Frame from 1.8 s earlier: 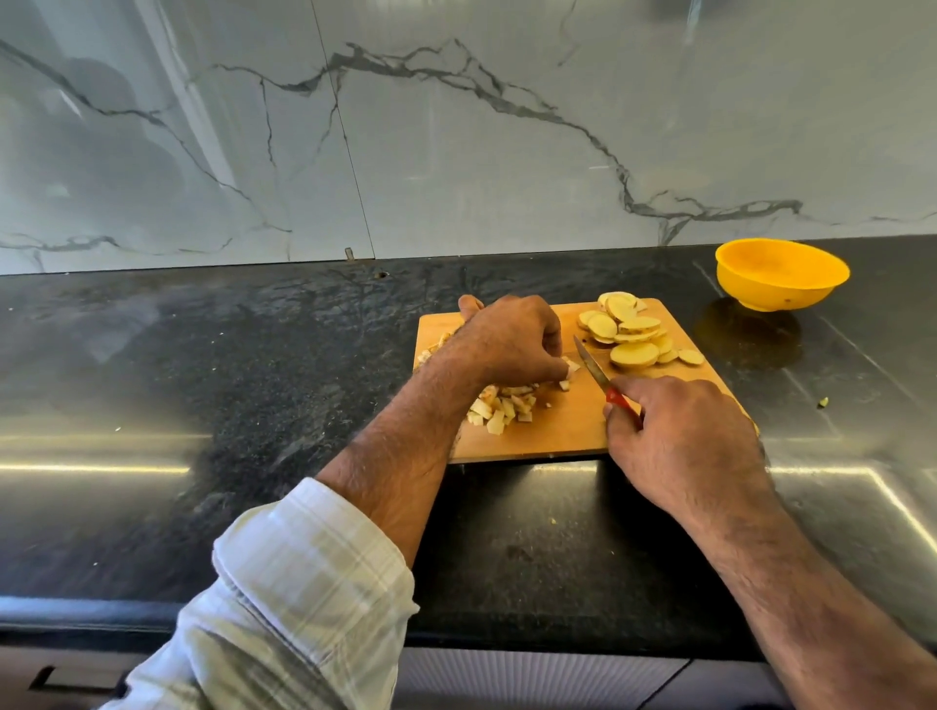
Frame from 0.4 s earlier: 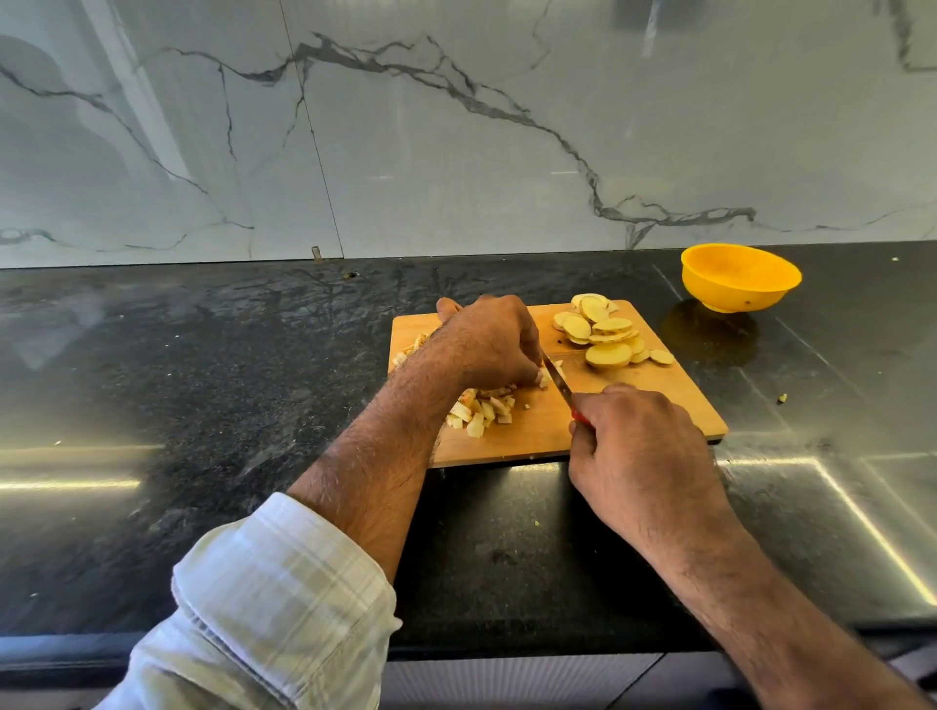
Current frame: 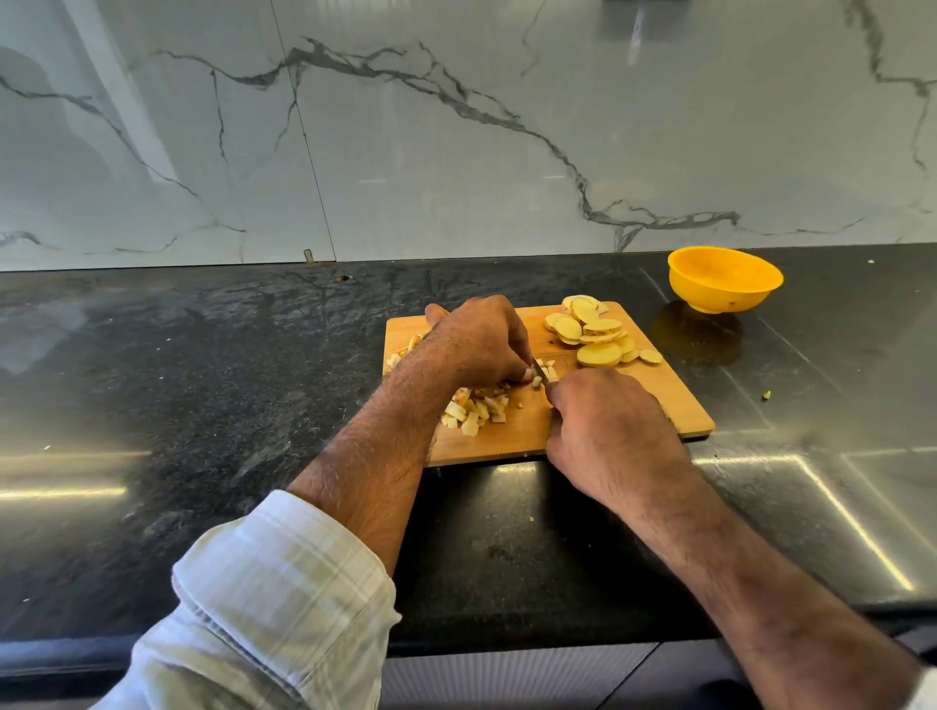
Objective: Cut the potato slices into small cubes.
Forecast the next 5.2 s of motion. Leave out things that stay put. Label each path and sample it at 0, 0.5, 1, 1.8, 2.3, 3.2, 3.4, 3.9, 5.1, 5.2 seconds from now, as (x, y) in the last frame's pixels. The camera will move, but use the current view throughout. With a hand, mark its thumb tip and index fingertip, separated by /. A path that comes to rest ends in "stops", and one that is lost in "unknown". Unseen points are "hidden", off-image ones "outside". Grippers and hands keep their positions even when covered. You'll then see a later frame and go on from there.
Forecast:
red-handled knife: (548, 385) (580, 401) (513, 380) (565, 360) (628, 341) (582, 374) (570, 381) (555, 380) (538, 377) (566, 377)
small potato slice: (543, 370) (538, 370) (487, 360) hidden hidden hidden hidden hidden hidden hidden
small potato slice: hidden hidden hidden hidden (572, 320) (533, 351) (530, 355) stops
left hand: (530, 365)/(523, 362) (510, 321)/(502, 325) (480, 302)/(471, 312) (500, 309)/(490, 310) (573, 318)/(549, 319) (519, 350)/(532, 346) (521, 355)/(529, 347) (527, 362)/(528, 354) (519, 353)/(512, 354) (534, 344)/(511, 349)
right hand: (538, 426)/(541, 400) (579, 416)/(578, 417) (510, 407)/(513, 395) (571, 370)/(572, 354) (628, 351)/(636, 341) (584, 378)/(589, 366) (570, 397)/(580, 402) (548, 432)/(554, 410) (529, 401)/(538, 386) (557, 392)/(564, 390)

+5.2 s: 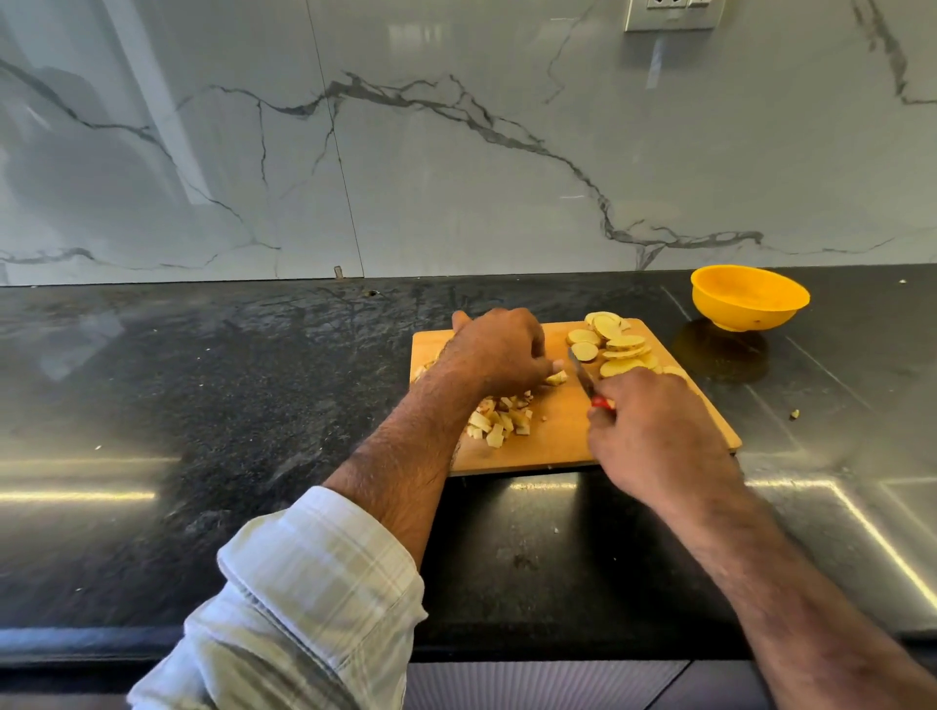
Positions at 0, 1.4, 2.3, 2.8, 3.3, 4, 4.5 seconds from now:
red-handled knife: (590, 391) (558, 379) (586, 397) (550, 385) (598, 392) (645, 356) (613, 374)
small potato slice: (556, 375) (547, 381) (546, 383) (524, 390) hidden hidden hidden
small round potato slice: (584, 351) (584, 351) (584, 351) (584, 351) (584, 351) (586, 351) (556, 367)
left hand: (558, 359)/(535, 364) (541, 384)/(542, 377) (523, 340)/(518, 343) (515, 336)/(528, 335) (471, 336)/(511, 334) (588, 356)/(575, 343) (548, 359)/(552, 353)
right hand: (581, 405)/(588, 404) (550, 427)/(560, 398) (579, 417)/(585, 405) (551, 398)/(548, 371) (599, 398)/(600, 389) (642, 363)/(647, 356) (616, 380)/(616, 374)

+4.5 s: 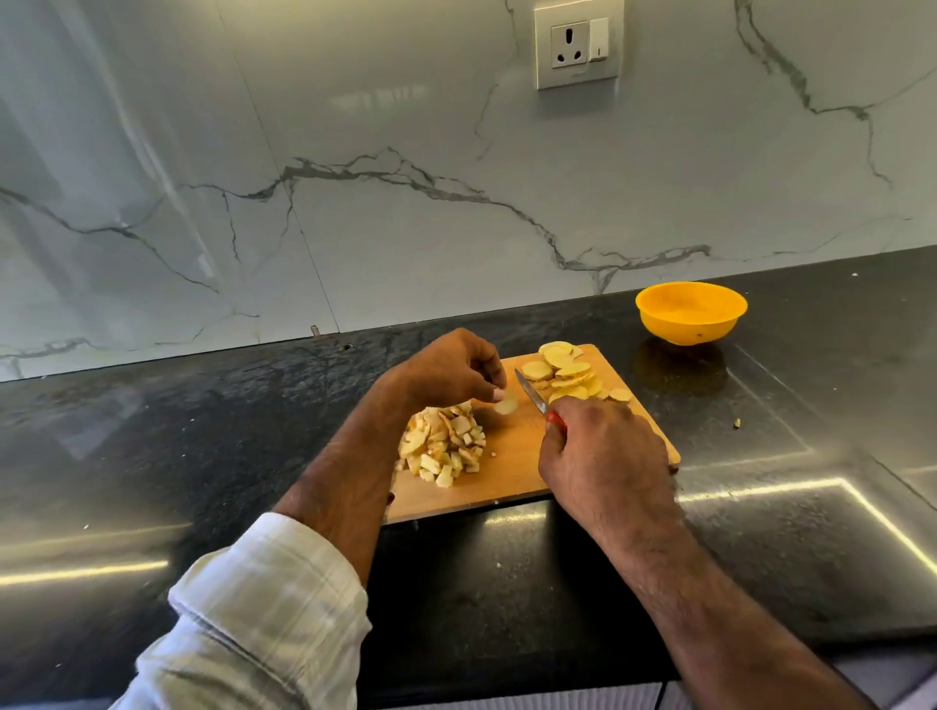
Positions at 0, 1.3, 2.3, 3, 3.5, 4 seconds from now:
red-handled knife: (543, 407) (494, 427) (534, 426) (510, 423) (506, 430) (486, 428)
small round potato slice: (504, 403) (485, 411) (486, 401) (495, 406) (496, 403) (455, 420)
left hand: (496, 396)/(499, 390) (490, 409)/(488, 408) (487, 403)/(502, 381) (498, 401)/(499, 394) (498, 400)/(495, 395) (461, 362)/(460, 367)
right hand: (544, 413)/(549, 406) (493, 473)/(500, 444) (526, 441)/(535, 426) (501, 448)/(511, 433) (504, 467)/(510, 443) (483, 444)/(490, 436)

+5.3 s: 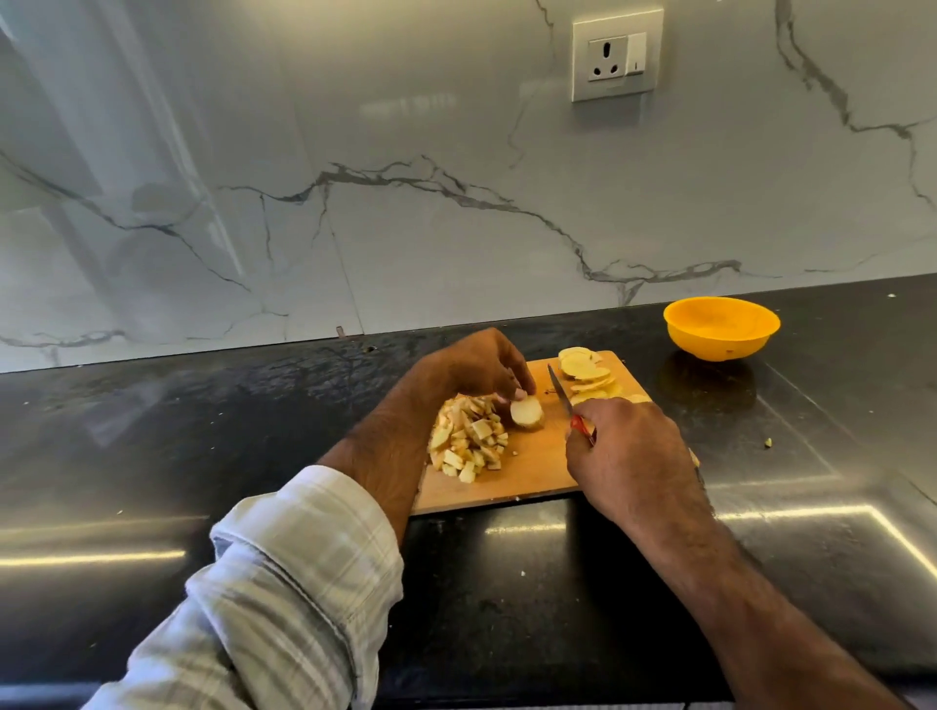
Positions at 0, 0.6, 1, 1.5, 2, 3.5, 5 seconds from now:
red-handled knife: (571, 411) (535, 421) (529, 438) (522, 439) (547, 418) (522, 424) (635, 373)
left hand: (515, 394)/(526, 392) (521, 412)/(523, 407) (521, 422)/(521, 413) (515, 419)/(510, 413) (512, 425)/(530, 398) (513, 416)/(507, 415) (589, 395)/(592, 368)
right hand: (570, 418)/(572, 412) (534, 473)/(536, 443) (528, 471)/(535, 455) (516, 462)/(524, 455) (541, 432)/(548, 425) (520, 470)/(531, 439) (633, 383)/(640, 368)

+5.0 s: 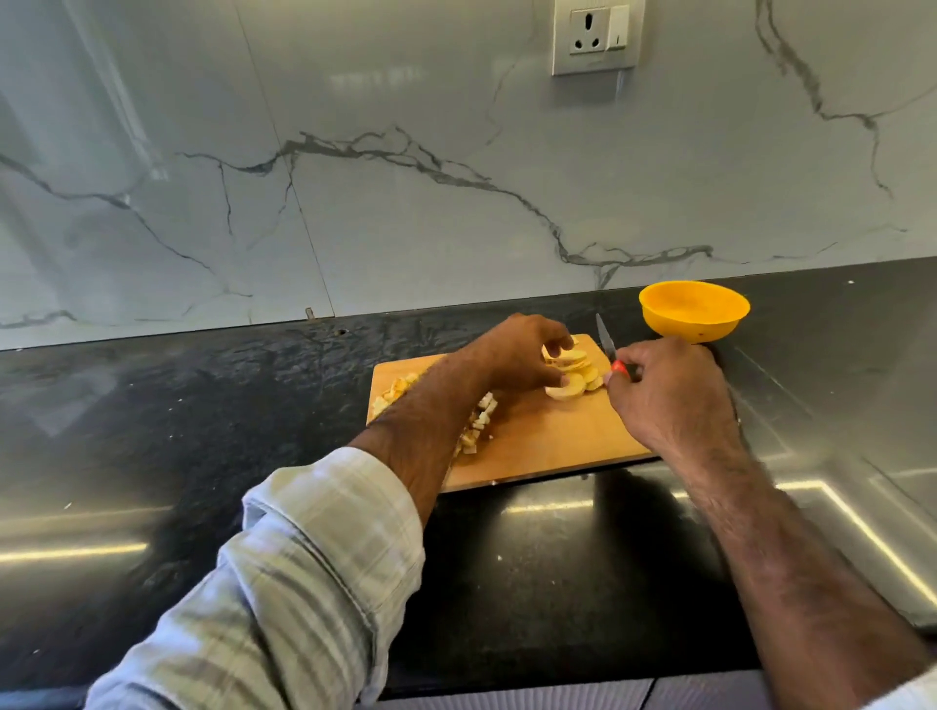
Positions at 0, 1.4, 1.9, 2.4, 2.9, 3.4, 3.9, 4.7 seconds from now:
red-handled knife: (612, 356) (545, 413) (528, 391) (517, 399) (510, 413) (553, 411) (535, 427) (521, 412)
round potato slice: (565, 356) (523, 386) (522, 385) (519, 386) (513, 389) (514, 388) (514, 396) (509, 397)
left hand: (565, 378)/(569, 351) (516, 396)/(514, 385) (518, 392)/(514, 385) (508, 394)/(512, 390) (494, 388)/(498, 385) (499, 392)/(539, 362) (516, 403)/(505, 379) (503, 403)/(501, 387)
right hand: (610, 365)/(617, 350) (533, 440)/(545, 421) (527, 441)/(531, 413) (514, 449)/(521, 421) (506, 445)/(516, 433) (552, 425)/(558, 433) (531, 453)/(539, 449) (513, 439)/(524, 425)

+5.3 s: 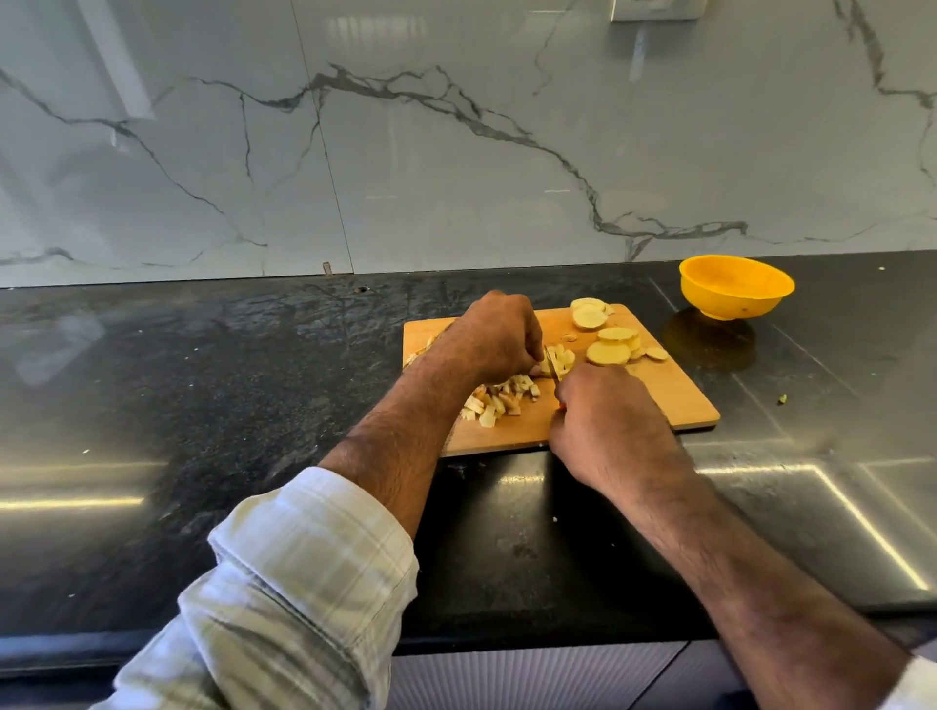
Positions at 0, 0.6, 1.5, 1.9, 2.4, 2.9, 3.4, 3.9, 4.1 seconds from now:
red-handled knife: (556, 378) (541, 373) (558, 353) (590, 349) (656, 369) (608, 393) (614, 386) (604, 412) (598, 383)
round potato slice: (556, 360) (550, 357) (512, 356) hidden hidden hidden hidden hidden hidden
thick potato slice: (608, 353) (608, 353) hidden hidden (611, 351) (555, 368) (554, 368) (547, 332) (550, 345)
left hand: (539, 367)/(540, 360) (529, 363)/(531, 360) (487, 306)/(489, 310) (514, 316)/(512, 306) (611, 371)/(598, 348) (542, 365)/(556, 346) (560, 352)/(556, 346) (554, 344)/(538, 309) (551, 352)/(543, 316)
right hand: (550, 424)/(561, 405) (536, 419)/(543, 388) (556, 367)/(563, 345) (590, 360)/(592, 344) (655, 376)/(659, 353) (610, 410)/(610, 388) (617, 402)/(618, 377) (608, 425)/(601, 402) (604, 394)/(600, 378)

